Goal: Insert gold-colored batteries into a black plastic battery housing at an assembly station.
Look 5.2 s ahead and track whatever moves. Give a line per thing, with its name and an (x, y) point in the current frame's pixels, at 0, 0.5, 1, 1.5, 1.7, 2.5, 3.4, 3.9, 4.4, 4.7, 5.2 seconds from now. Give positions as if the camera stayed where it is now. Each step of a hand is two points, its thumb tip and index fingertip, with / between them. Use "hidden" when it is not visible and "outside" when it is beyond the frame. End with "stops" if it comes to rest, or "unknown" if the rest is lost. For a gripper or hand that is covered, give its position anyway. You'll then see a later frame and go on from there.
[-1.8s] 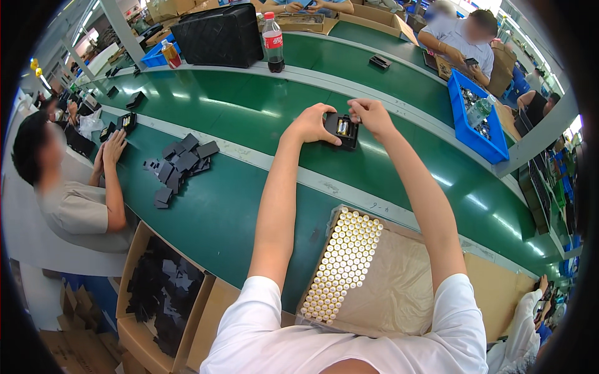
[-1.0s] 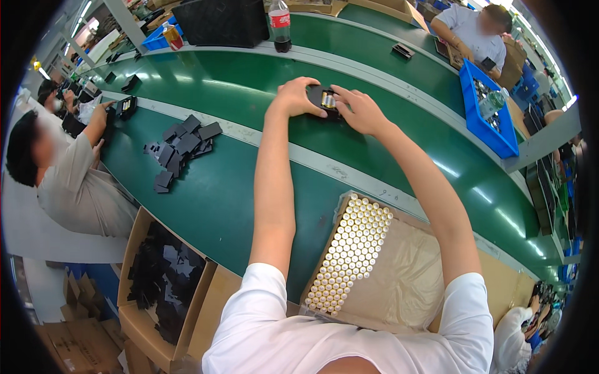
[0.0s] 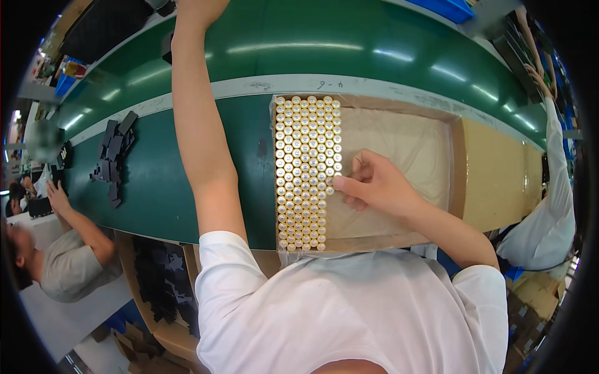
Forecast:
bunch of gold batteries: (333, 183) (334, 189) (337, 190) (358, 203) (411, 198) (544, 78) (512, 50) (515, 45) (525, 66) (519, 55) (522, 55)
left hand: (214, 3)/outside outside outside outside outside (547, 70)/(524, 68) (514, 32)/(510, 48) (518, 19)/(513, 41) (526, 44)/(518, 62) (518, 31)/(513, 50) (514, 26)/(507, 42)
right hand: (338, 180)/(355, 178) (336, 190)/(345, 181) (338, 194)/(338, 188) (361, 210)/(360, 201) (411, 204)/(409, 190) (541, 78)/(537, 49) (515, 63)/(511, 42) (545, 79)/(527, 41) (518, 76)/(522, 46) (509, 70)/(509, 43) (458, 112)/(457, 109)

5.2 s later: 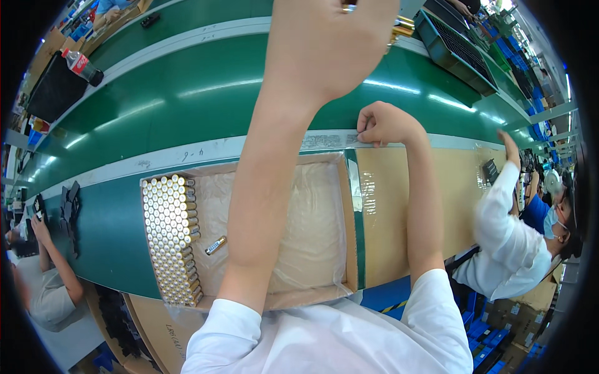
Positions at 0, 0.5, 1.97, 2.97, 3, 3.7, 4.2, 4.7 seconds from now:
thin flat metal tool: (355, 185) hidden (386, 134) (390, 135) (392, 136) (383, 136) (400, 142) (392, 146)
left hand: outside/(361, 22) (515, 229)/(510, 216) (275, 37)/(284, 49) (277, 25)/(292, 43) (276, 25)/(291, 42) (277, 17)/(292, 36) (268, 22)/(282, 38) (267, 23)/(277, 39)
right hand: (366, 140)/(365, 136) (260, 211)/(250, 210) (398, 146)/(397, 140) (405, 140)/(401, 137) (405, 139)/(402, 136) (402, 142)/(398, 138) (406, 147)/(403, 144) (397, 150)/(394, 147)

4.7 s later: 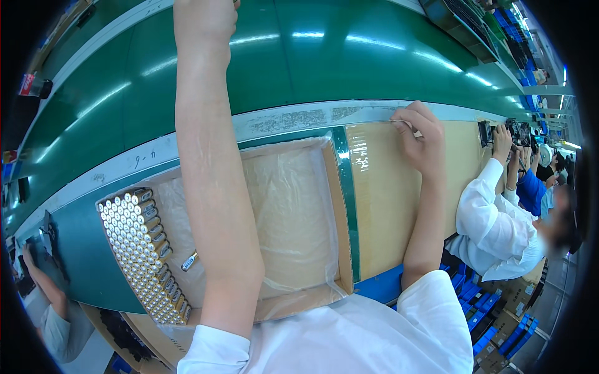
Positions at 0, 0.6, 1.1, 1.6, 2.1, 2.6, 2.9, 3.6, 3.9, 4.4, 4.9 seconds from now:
thin flat metal tool: (390, 121) (376, 119) (405, 119) (406, 117) (374, 115) (388, 111) (392, 113) (399, 111) (392, 111) (401, 111) (383, 108)
right hand: (394, 122)/(391, 119) (393, 118)/(391, 116) (402, 117)/(398, 115) (390, 117)/(387, 115) (390, 117)/(387, 115) (395, 113)/(392, 111) (395, 114)/(391, 111) (397, 111)/(392, 109) (396, 112)/(390, 110) (393, 107)/(389, 104) unknown

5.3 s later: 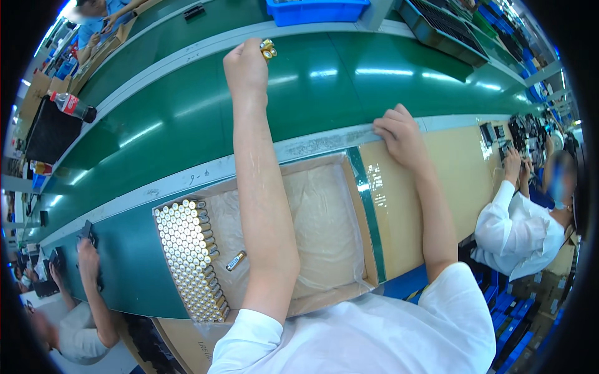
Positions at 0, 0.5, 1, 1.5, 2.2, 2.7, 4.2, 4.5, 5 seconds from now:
thin flat metal tool: (376, 128) (392, 127) (404, 125) (385, 123) (399, 121) (379, 123) (399, 128) (382, 138) (387, 149)
right hand: (391, 127)/(387, 124) (394, 128)/(391, 126) (401, 123)/(397, 121) (392, 123)/(388, 121) (401, 121)/(397, 119) (394, 123)/(389, 121) (409, 141)/(404, 133) (393, 157)/(389, 145) (393, 158)/(388, 147)

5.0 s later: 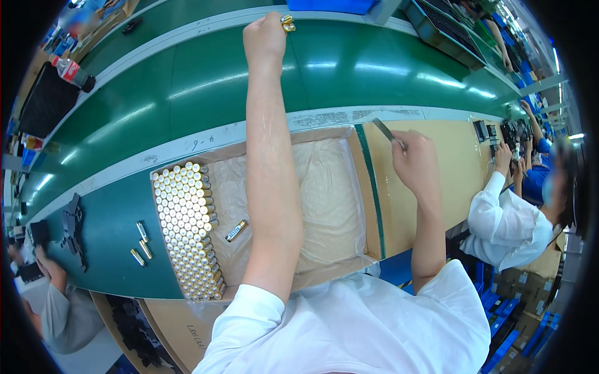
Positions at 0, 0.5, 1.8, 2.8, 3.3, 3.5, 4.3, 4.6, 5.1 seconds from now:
bunch of gold batteries: (286, 23) (289, 23) (299, 37) (404, 110) (398, 114) (402, 87) (392, 80) (390, 83) (379, 86)
thin flat metal tool: (387, 132) (385, 121) (363, 128) (370, 133) stops
left hand: (275, 15)/(283, 26) (276, 13)/(287, 25) (286, 27)/(295, 41) (406, 69)/(403, 69) (437, 80)/(423, 78) (438, 100)/(421, 86) (373, 96)/(395, 64) (375, 90)/(401, 64) (445, 156)/(474, 130)
right hand: (395, 138)/(391, 128) (394, 136)/(390, 125) (374, 136)/(372, 133) (404, 64)/(370, 106) (385, 80)/(371, 107) (374, 82)/(369, 100) (371, 66)/(363, 65) stops

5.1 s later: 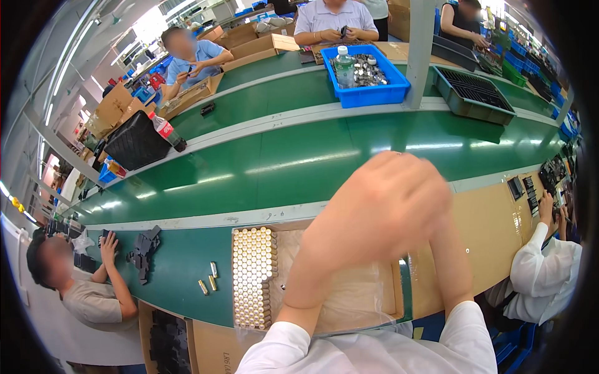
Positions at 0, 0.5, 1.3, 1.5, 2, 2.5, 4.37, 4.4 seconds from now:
bunch of gold batteries: (399, 174) (388, 179) (337, 236) (351, 205) hidden hidden (391, 160) (393, 162)
left hand: (424, 218)/(436, 194) (438, 323)/(418, 336) (381, 353)/(365, 352) (417, 276)/(410, 268) (435, 179)/(418, 163) (422, 173)/(424, 145) (233, 154)/(214, 162) (211, 182)/(192, 190)
right hand: (392, 159)/(386, 159) (373, 178)/(368, 180) (330, 248)/(328, 251) (340, 221)/(334, 221) (392, 170)/(389, 161) (387, 171)/(390, 170) (371, 176)/(385, 180) (371, 177)/(385, 181)

